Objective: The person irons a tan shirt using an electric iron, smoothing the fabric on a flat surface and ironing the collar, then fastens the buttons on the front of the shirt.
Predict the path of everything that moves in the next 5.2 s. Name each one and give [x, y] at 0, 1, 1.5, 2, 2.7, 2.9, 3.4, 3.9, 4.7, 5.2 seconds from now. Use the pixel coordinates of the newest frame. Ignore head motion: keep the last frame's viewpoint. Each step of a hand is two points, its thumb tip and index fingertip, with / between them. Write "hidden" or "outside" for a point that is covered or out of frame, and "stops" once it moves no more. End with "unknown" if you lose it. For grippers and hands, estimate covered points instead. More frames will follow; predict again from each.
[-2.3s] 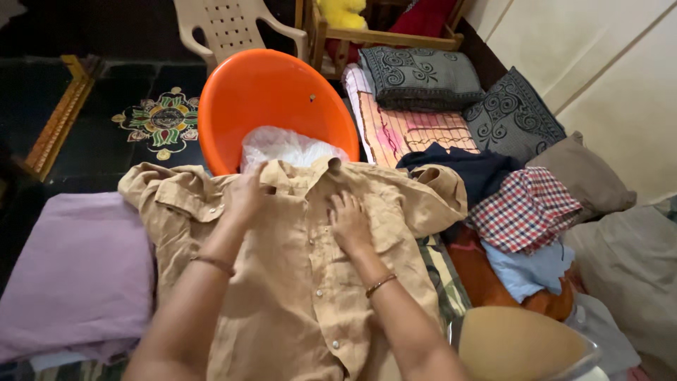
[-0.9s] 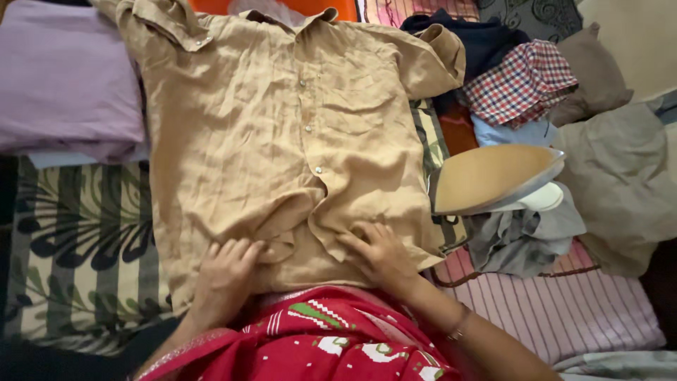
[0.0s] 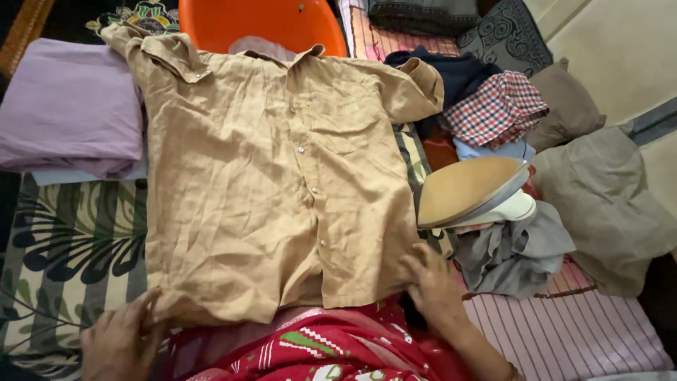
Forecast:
tan button-up shirt: [284, 169] [275, 187] [273, 188] [273, 188] [271, 172] [272, 178] [278, 178] stops
left hand: [161, 328]/[153, 289] [92, 365]/[79, 361] [102, 330]/[90, 315] [308, 183]/[296, 153] [310, 185]/[299, 147] [311, 188]/[300, 150] [309, 184]/[300, 150] [281, 141]/[271, 116] [228, 78]/[218, 71] [237, 86]/[218, 64]
right hand: [412, 285]/[405, 257] [446, 309]/[423, 296] [431, 295]/[435, 287] [311, 139]/[321, 116] [374, 63]/[376, 63] [356, 77]/[363, 77] [328, 93]/[342, 70] [348, 104]/[363, 89] [344, 104]/[357, 89] [347, 102]/[357, 86]

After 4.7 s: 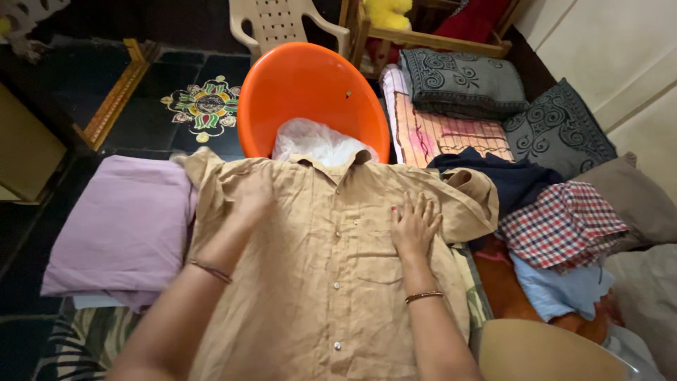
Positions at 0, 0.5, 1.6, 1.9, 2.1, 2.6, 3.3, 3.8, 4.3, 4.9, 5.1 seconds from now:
tan button-up shirt: [319, 277] [319, 277] [319, 277] [319, 277] [319, 277] [298, 287] [295, 292] [288, 286] [308, 311] [316, 301] [316, 301]
white electric iron: [550, 355] [550, 355] [550, 355] [550, 355] [550, 355] [573, 360] outside outside outside outside outside
left hand: [272, 182]/[264, 172] [280, 186]/[264, 165] [312, 329]/[304, 293] [263, 342]/[247, 303] [320, 378]/[324, 356] outside outside outside outside outside outside
right hand: [393, 209]/[408, 193] [396, 208]/[407, 190] [372, 317]/[383, 288] outside outside outside/[601, 379] outside outside outside outside/[466, 375] outside/[472, 371]

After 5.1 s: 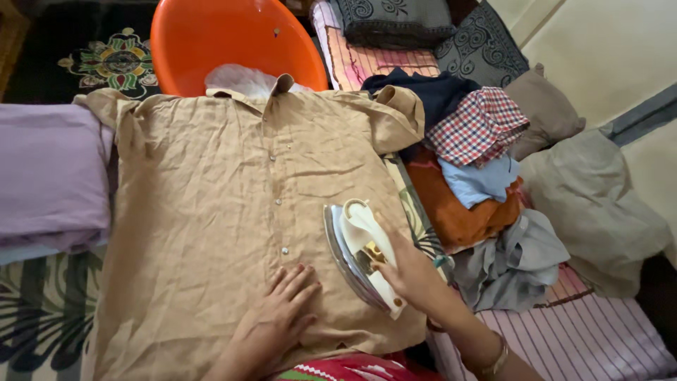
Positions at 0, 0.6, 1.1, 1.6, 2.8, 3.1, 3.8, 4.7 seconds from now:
white electric iron: [363, 254] [313, 169] [325, 182] [343, 184] [358, 167] [349, 143] [301, 161] [308, 225]
left hand: [312, 320]/[317, 285] [307, 314]/[309, 285] [305, 314]/[301, 273] [312, 303]/[308, 268] [310, 299]/[305, 268] [308, 305]/[303, 274] [314, 310]/[320, 285] [308, 303]/[300, 303]
right hand: [378, 264]/[378, 222] [337, 165]/[314, 131] [351, 181]/[319, 142] [372, 188]/[349, 150] [384, 174]/[366, 136] [366, 142]/[349, 107] [327, 163]/[299, 129] [343, 234]/[309, 197]

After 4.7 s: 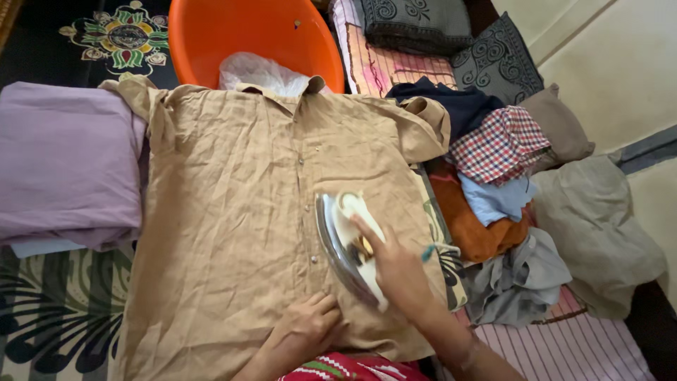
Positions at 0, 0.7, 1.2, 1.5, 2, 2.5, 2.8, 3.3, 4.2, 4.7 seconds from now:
white electric iron: [351, 247] [352, 204] [344, 141] [351, 146] [374, 169] [368, 213] [369, 213] [350, 151] [369, 127] [379, 221]
left hand: [342, 324]/[333, 322] [327, 217]/[311, 181] [325, 222]/[311, 188] [323, 223]/[308, 189] [336, 243]/[343, 207] [372, 319]/[381, 278] [378, 335]/[391, 298] [378, 338]/[392, 299] [381, 337]/[391, 298] [384, 335]/[397, 297]
right hand: [384, 257]/[355, 217] [378, 209]/[355, 169] [362, 138]/[348, 107] [372, 145]/[353, 111] [399, 172]/[378, 136] [400, 213]/[372, 191] [405, 223]/[373, 193] [375, 156]/[346, 122] [386, 124]/[371, 94] [412, 226]/[382, 195]

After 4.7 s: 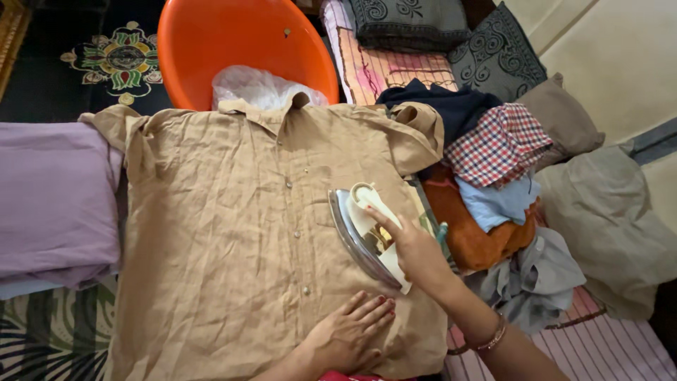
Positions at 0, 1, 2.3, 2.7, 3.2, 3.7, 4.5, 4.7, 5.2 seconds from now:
white electric iron: [367, 236] [338, 255] [340, 177] [349, 201] [380, 220] [366, 194] [327, 156] [349, 205] [354, 169]
left hand: [380, 353]/[392, 312] [313, 288]/[296, 252] [316, 292]/[299, 253] [314, 296]/[297, 256] [315, 291]/[299, 252] [317, 254]/[301, 222] [312, 252]/[298, 218] [312, 253]/[299, 219] [314, 249]/[302, 214]
right hand: [402, 240]/[369, 209] [371, 258]/[334, 226] [367, 175]/[343, 140] [381, 198]/[350, 165] [408, 228]/[388, 186] [387, 192]/[367, 159] [350, 152]/[325, 120] [380, 207]/[351, 170] [376, 166]/[359, 136]

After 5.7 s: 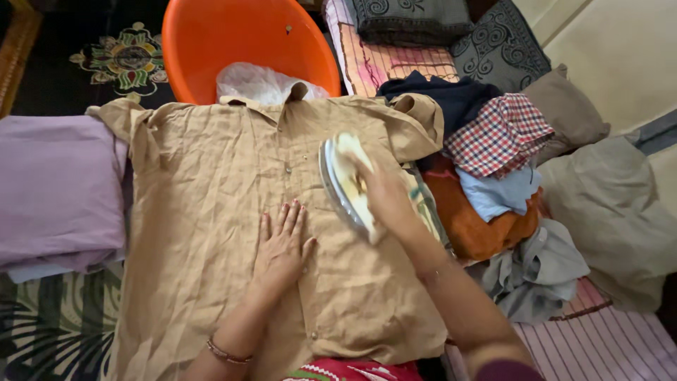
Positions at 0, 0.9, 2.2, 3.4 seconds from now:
white electric iron: [348, 185] [326, 193] [403, 258] [381, 272]
right hand: [376, 188]/[350, 154] [351, 194]/[322, 161] [429, 272]/[412, 227] [419, 284]/[387, 252]

